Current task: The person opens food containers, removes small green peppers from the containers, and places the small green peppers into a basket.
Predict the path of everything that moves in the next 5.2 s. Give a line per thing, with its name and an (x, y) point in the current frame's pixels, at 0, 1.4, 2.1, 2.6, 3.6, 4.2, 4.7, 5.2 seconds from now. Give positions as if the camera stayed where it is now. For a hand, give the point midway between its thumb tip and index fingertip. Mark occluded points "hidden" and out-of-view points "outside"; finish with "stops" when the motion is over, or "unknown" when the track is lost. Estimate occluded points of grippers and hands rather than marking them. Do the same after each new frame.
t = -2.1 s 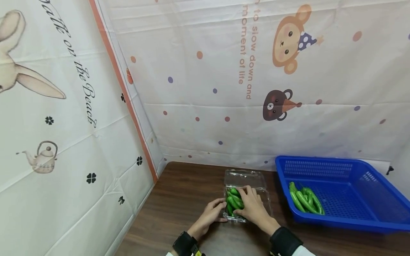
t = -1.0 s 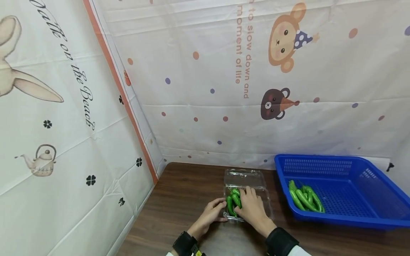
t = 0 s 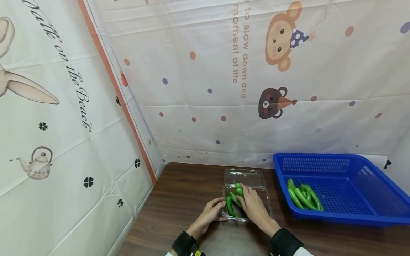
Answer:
bunch of small green peppers: (240, 191) (259, 161) (290, 149) (304, 157) (305, 186) (305, 189) stops
right hand: (240, 193) (259, 161) (290, 149) (303, 157) (308, 189) (308, 194) (307, 195) (304, 161)

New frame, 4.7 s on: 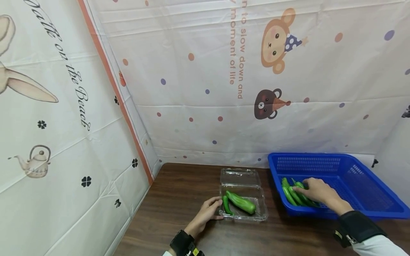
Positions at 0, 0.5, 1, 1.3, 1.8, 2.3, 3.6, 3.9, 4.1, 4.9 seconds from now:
large light green pepper: (242, 203) (242, 203) (242, 203) (242, 203) (242, 203) (236, 201) (239, 180) (242, 173) (243, 171) (255, 157)
right hand: (300, 192) (298, 160) (273, 149) (255, 162) (240, 192) (238, 206) (242, 184) (245, 176) (246, 173) (257, 159)

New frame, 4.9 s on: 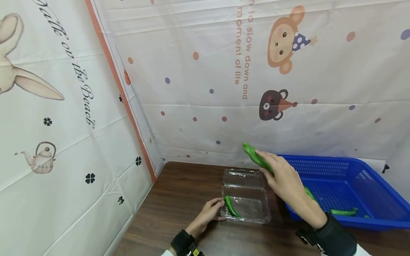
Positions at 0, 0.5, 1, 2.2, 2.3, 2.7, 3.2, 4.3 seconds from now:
large light green pepper: (258, 159) (272, 147) (293, 145) (319, 162) (320, 165) (311, 177) (302, 186) (301, 193)
right hand: (261, 161) (273, 150) (294, 150) (321, 165) (321, 169) (312, 181) (305, 192) (305, 179)

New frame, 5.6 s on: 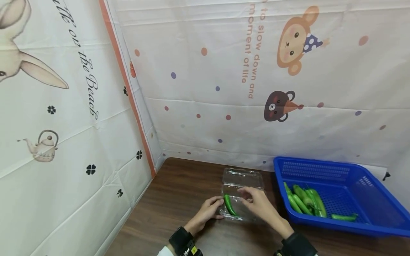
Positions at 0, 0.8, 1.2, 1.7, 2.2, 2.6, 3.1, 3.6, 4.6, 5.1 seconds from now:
slim curved green pepper: (229, 206) (229, 203) (229, 201) (234, 190) (247, 166) (261, 155) (292, 155) (300, 174) (299, 191) (299, 191)
right hand: (241, 197) (231, 208) (232, 205) (238, 195) (251, 170) (267, 159) (296, 159) (306, 178) (303, 195) (304, 197)

